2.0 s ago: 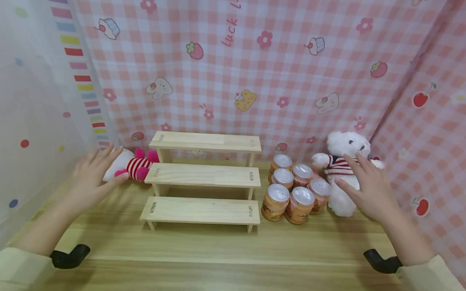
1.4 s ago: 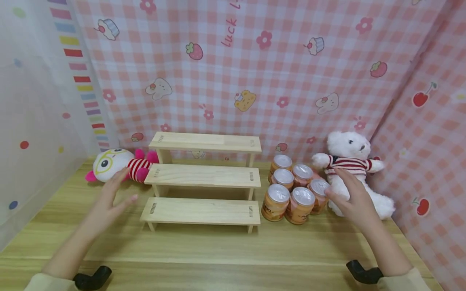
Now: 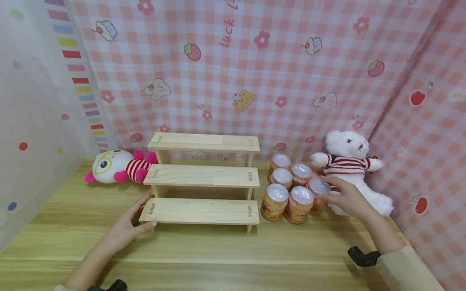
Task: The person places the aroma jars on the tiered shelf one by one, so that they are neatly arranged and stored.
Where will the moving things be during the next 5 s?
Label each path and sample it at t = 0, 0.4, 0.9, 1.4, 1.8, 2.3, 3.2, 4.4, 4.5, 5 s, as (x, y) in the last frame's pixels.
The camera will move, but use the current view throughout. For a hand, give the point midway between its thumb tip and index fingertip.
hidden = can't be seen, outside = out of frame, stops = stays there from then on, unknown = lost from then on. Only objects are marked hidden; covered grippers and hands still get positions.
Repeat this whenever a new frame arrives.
orange aroma jar with silver lid: (317, 195) (318, 195) (322, 189) (325, 180) (319, 170) (299, 160) (246, 143) (200, 128) (198, 126) (194, 126)
right hand: (315, 185) (314, 184) (320, 179) (323, 169) (318, 158) (299, 148) (248, 132) (199, 112) (197, 112) (193, 112)

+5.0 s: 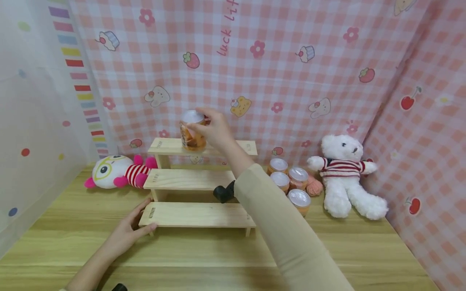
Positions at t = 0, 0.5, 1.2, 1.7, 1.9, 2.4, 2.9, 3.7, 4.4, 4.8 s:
right hand: (192, 117) (192, 119) (208, 121) (229, 140) (238, 152) (259, 177) (282, 188) (295, 194) stops

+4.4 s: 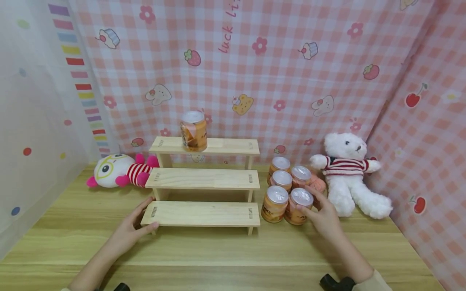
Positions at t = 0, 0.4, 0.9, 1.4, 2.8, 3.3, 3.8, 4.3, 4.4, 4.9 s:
orange aroma jar with silver lid: (299, 207) (299, 207) (301, 206) (305, 203) (295, 174) (274, 158) (253, 144) (237, 135) (234, 133) (225, 131)
right hand: (296, 193) (297, 193) (300, 193) (304, 189) (295, 160) (273, 144) (253, 130) (237, 120) (234, 119) (226, 116)

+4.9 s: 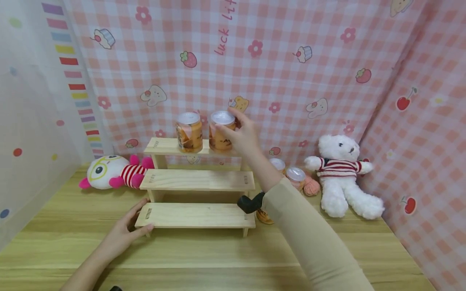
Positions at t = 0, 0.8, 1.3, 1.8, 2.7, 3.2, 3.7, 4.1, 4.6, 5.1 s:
orange aroma jar with silver lid: (265, 215) (265, 215) (265, 215) (265, 215) (265, 215) (265, 215) (265, 215) (270, 205) stops
right hand: (221, 117) (217, 118) (216, 118) (227, 122) (265, 160) (275, 182) (275, 192) (272, 195) stops

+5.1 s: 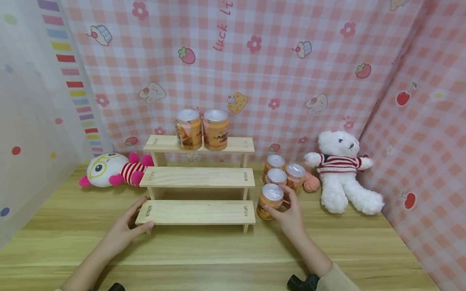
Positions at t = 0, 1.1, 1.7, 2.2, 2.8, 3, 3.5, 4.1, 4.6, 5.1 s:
orange aroma jar with silver lid: (269, 202) (278, 199) (273, 190) (253, 182) (222, 174) (213, 171) (197, 165) (188, 162) stops
right hand: (269, 194) (278, 189) (273, 181) (253, 172) (223, 164) (214, 161) (198, 155) (189, 152) stops

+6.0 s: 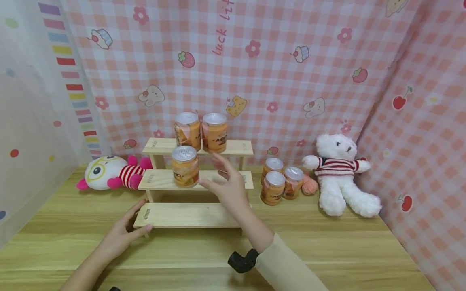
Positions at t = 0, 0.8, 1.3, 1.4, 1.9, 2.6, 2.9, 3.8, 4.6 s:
right hand: (206, 165) (250, 177) (274, 178) (279, 177) (291, 174) (291, 171) (290, 171) (290, 171) (297, 169)

